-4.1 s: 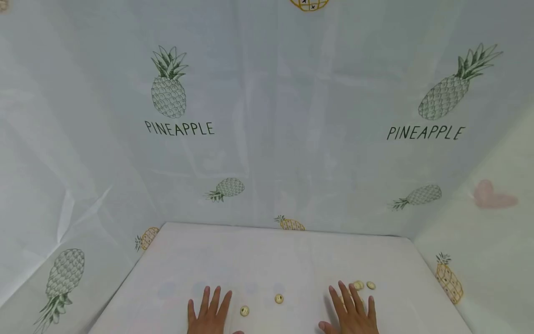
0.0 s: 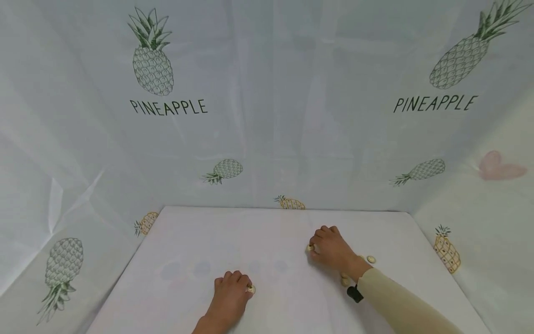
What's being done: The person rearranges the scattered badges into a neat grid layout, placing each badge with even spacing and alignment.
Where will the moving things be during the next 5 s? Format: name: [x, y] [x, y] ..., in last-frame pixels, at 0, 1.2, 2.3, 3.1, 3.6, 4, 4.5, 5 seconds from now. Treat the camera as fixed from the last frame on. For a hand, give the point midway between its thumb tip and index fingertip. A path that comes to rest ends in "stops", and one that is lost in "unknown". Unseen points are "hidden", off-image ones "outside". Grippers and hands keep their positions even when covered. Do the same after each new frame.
round gold badge: [310, 248] [314, 256] [316, 260] stops
right hand: [314, 253] [317, 261] [323, 259] [356, 272] [350, 283] [348, 284] [347, 287] [348, 288]

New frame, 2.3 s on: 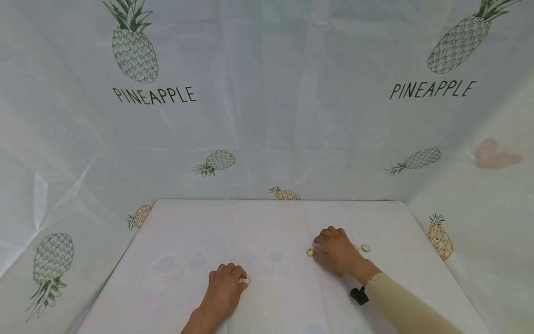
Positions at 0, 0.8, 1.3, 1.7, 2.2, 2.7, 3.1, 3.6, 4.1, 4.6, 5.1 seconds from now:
round gold badge: [340, 272] [340, 272] [339, 270] [338, 270] [337, 271] [337, 272] [325, 258] [301, 253] [292, 252] stops
right hand: [318, 250] [350, 263] [344, 274] [343, 275] [342, 278] [342, 279] [330, 264] [306, 257] [296, 256] stops

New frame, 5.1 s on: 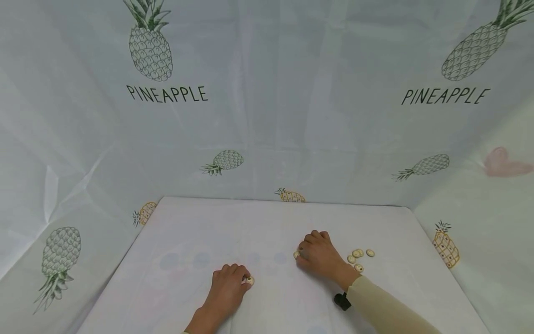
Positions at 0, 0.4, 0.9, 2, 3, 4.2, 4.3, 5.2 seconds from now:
round gold badge: [343, 265] [343, 265] [343, 265] [342, 266] [342, 267] [305, 254] [299, 254] [277, 253]
right hand: [303, 257] [331, 253] [353, 262] [347, 272] [346, 272] [309, 260] [303, 259] [278, 257]

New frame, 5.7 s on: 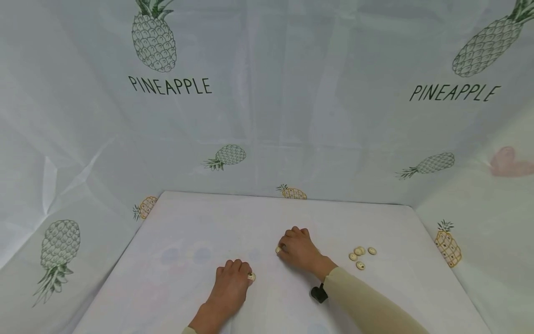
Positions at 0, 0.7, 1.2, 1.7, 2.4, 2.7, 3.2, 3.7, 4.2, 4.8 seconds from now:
round gold badge: [360, 265] [360, 265] [360, 265] [362, 266] [361, 270] [360, 271] [361, 272] [355, 269] [326, 272] [321, 274]
right hand: [281, 254] [328, 241] [373, 255] [367, 269] [369, 276] [367, 279] [366, 281] [360, 276] [330, 279] [324, 281]

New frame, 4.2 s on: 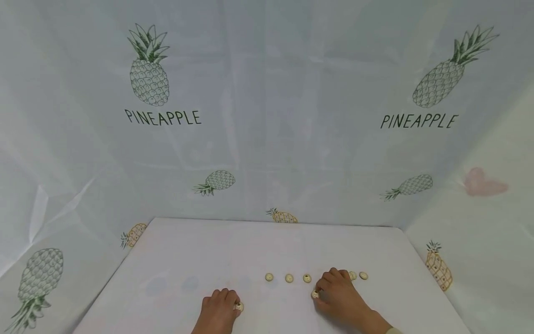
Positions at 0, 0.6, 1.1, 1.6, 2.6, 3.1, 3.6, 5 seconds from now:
round gold badge: [344, 279] [344, 279] [344, 279] [344, 279] [344, 279] [343, 280] [344, 280] [331, 277]
right hand: [319, 302] [313, 304] [313, 305] [312, 304] [351, 278] [348, 284] [349, 287] [337, 282]

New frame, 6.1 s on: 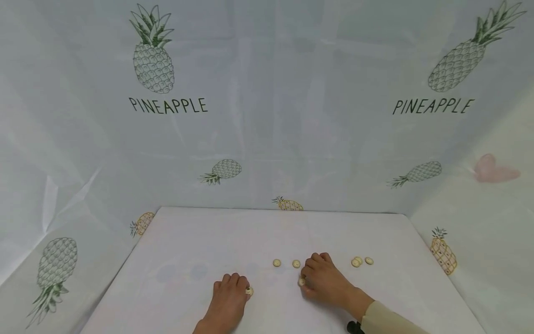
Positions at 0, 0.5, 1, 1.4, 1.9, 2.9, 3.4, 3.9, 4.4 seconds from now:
round gold badge: [355, 263] [355, 263] [355, 263] [355, 263] [355, 263] [350, 272] stops
right hand: [306, 287] [302, 287] [303, 286] [321, 271] [365, 262] [354, 276] stops

